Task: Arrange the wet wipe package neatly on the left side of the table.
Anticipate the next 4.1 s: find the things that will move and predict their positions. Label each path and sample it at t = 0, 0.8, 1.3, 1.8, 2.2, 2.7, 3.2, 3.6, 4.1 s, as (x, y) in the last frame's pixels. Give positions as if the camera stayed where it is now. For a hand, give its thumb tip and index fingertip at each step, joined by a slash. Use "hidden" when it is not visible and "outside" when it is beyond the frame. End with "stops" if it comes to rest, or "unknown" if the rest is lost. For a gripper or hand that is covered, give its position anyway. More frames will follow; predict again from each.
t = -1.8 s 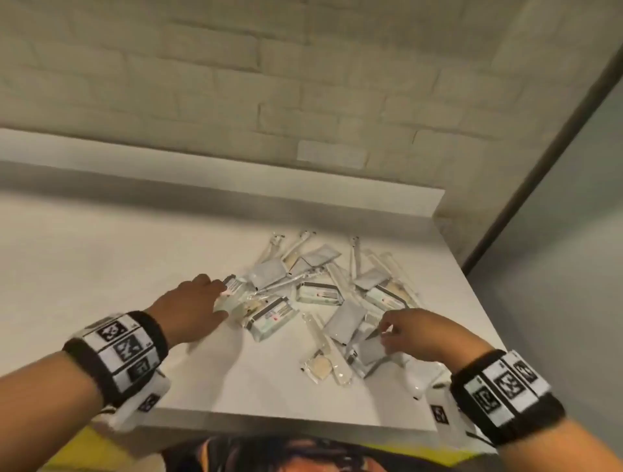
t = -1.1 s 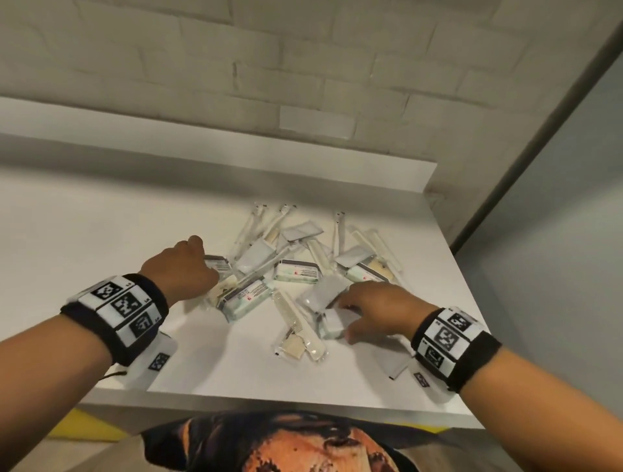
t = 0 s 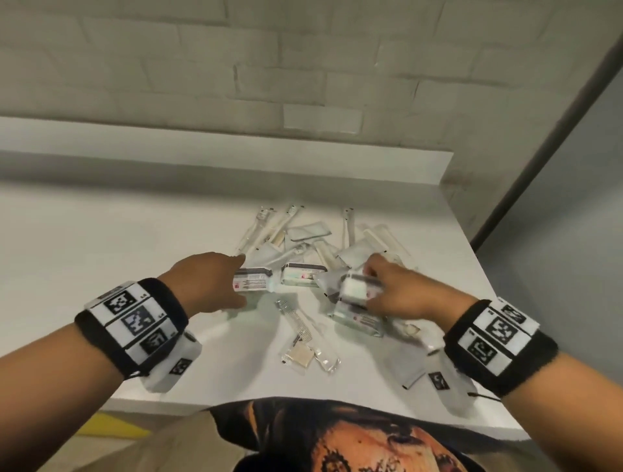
teal and white wet wipe pack: (251, 280) (321, 270) (193, 242) (142, 231) (141, 243) (148, 254) (148, 255) (152, 262) (154, 262)
teal and white wet wipe pack: hidden hidden (197, 254) (158, 247) (155, 255) (166, 270) (178, 271) (189, 234) (161, 243)
teal and white wet wipe pack: (304, 274) (319, 285) (197, 263) (161, 267) (154, 275) (155, 296) stops
teal and white wet wipe pack: (358, 287) (349, 306) (231, 245) (146, 222) (112, 210) stops
teal and white wet wipe pack: (355, 318) (349, 321) (256, 264) hidden hidden hidden hidden hidden hidden
left hand: (248, 294)/(246, 251) (301, 285)/(313, 257) (178, 260)/(180, 236) (141, 235)/(140, 238) (126, 235)/(148, 234) (138, 246)/(159, 241) (137, 245)/(154, 241) (139, 255)/(152, 250) (144, 253)/(153, 237)
right hand: (362, 307)/(363, 280) (360, 331)/(358, 304) (260, 274)/(268, 252) (194, 246)/(202, 214) (156, 284)/(158, 254) (180, 275)/(162, 259) (169, 271)/(183, 256) (181, 232)/(182, 218) (162, 240)/(161, 234)

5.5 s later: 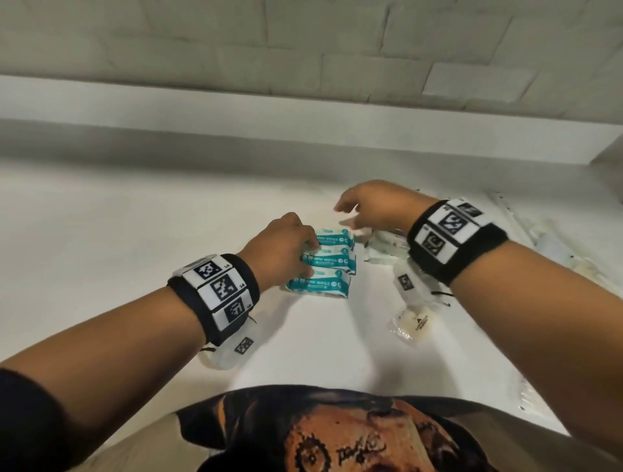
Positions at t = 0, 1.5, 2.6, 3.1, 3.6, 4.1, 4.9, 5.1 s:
teal and white wet wipe pack: (319, 282) (317, 284) (332, 286) (332, 219) (324, 194) (312, 195) stops
teal and white wet wipe pack: (329, 259) (336, 262) (341, 263) (336, 201) (327, 179) (317, 177) stops
teal and white wet wipe pack: (333, 238) (338, 238) (338, 238) (336, 182) (329, 163) (315, 161) (313, 157) (313, 156)
teal and white wet wipe pack: (387, 243) (387, 243) (387, 243) (317, 143) (316, 135) (314, 147) stops
teal and white wet wipe pack: (384, 256) (383, 240) (324, 202) (318, 150) (317, 130) stops
left hand: (313, 269)/(317, 244) (332, 243)/(332, 230) (329, 305)/(352, 236) (330, 227)/(338, 177) (329, 203)/(332, 154) (303, 108)/(317, 141) (289, 129)/(321, 152) (286, 127)/(321, 151)
right hand: (348, 226)/(336, 209) (384, 228)/(395, 235) (343, 202)/(327, 198) (345, 162)/(339, 168) (340, 163)/(337, 165) (341, 129)/(341, 136) (339, 148)/(321, 150) (334, 151)/(319, 153)

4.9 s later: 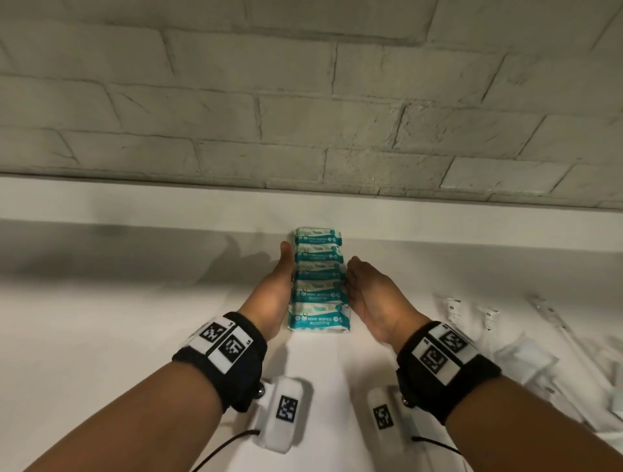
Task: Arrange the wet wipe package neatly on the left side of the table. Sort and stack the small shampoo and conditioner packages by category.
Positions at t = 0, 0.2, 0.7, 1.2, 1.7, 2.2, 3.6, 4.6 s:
bunch of white shampoo and conditioner sachets: hidden hidden hidden hidden hidden hidden (534, 412) outside
left hand: (288, 243)/(328, 262) (286, 241)/(328, 260) (284, 251)/(329, 268) (285, 224)/(321, 255) (309, 216)/(309, 240) (323, 332)/(333, 271) outside/(492, 446) outside/(550, 434)
right hand: (351, 261)/(330, 265) (346, 266)/(326, 268) (327, 326)/(318, 302) (337, 272)/(331, 269) (336, 253)/(338, 239) (325, 279)/(316, 258) (546, 375)/(513, 351) outside

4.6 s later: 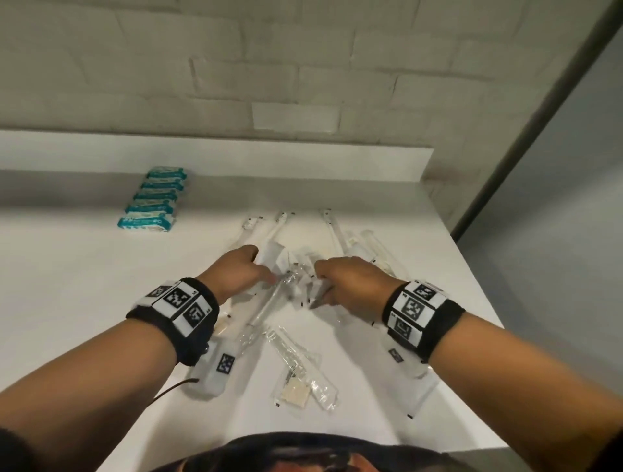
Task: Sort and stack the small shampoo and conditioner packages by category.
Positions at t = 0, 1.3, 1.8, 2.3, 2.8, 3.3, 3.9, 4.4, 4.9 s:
bunch of white shampoo and conditioner sachets: (297, 273) (375, 236) (284, 219) (203, 228) (175, 227) (201, 232) (216, 214) (226, 217) (243, 220)
left hand: (277, 278)/(263, 268) (354, 214)/(354, 221) (299, 234)/(305, 213) (212, 231)/(229, 221) (187, 230)/(204, 224) (206, 247)/(214, 227) (221, 209)/(235, 207) (233, 221)/(241, 222) (240, 227)/(240, 218)
right hand: (319, 296)/(321, 288) (390, 244)/(389, 230) (287, 218)/(299, 208) (228, 228)/(237, 227) (240, 222)/(230, 211) (240, 206)/(232, 183) (263, 236)/(273, 233) (248, 217)/(250, 205) (253, 237)/(259, 211)

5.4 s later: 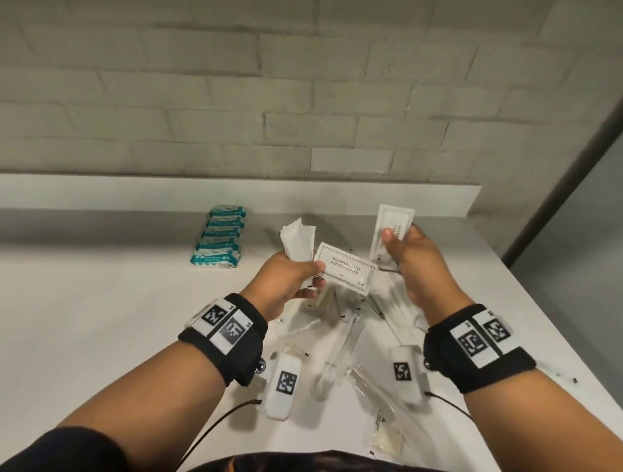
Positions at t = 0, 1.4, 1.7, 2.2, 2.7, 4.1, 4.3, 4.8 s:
bunch of white shampoo and conditioner sachets: (346, 258) (330, 249) (334, 245) (331, 258) (335, 239) (356, 246) (329, 259) (327, 254)
left hand: (322, 262)/(325, 258) (322, 241)/(324, 242) (318, 258)/(319, 256) (302, 250)/(314, 245) (313, 238)/(325, 246) (310, 279)/(306, 248) (322, 301)/(329, 257) (302, 229)/(310, 231)
right hand: (380, 232)/(377, 226) (339, 256)/(333, 234) (349, 240)/(348, 228) (345, 267)/(345, 247) (352, 244)/(350, 217) (352, 243)/(349, 218) (318, 264)/(313, 247) (309, 248)/(312, 230)

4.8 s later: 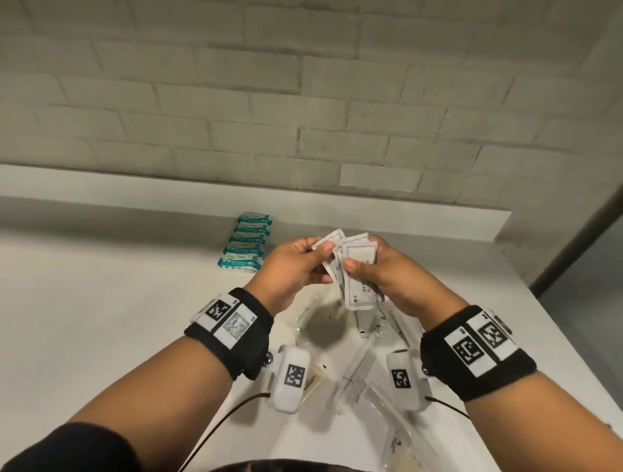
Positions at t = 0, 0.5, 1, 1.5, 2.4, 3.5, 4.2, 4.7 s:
bunch of white shampoo and conditioner sachets: (354, 269) (318, 266) (313, 272) (307, 276) (302, 256) (310, 219) stops
left hand: (332, 242)/(339, 244) (321, 236)/(343, 240) (310, 216)/(347, 239) (320, 255)/(333, 255) (292, 245)/(287, 244) (295, 219)/(295, 209) (287, 215)/(287, 219) (291, 216)/(289, 220)
right hand: (338, 261)/(340, 243) (327, 266)/(353, 235) (301, 317)/(315, 204) (303, 310)/(295, 210) (308, 256)/(307, 253) (315, 228)/(307, 212) (331, 223)/(332, 223) (325, 223)/(322, 225)

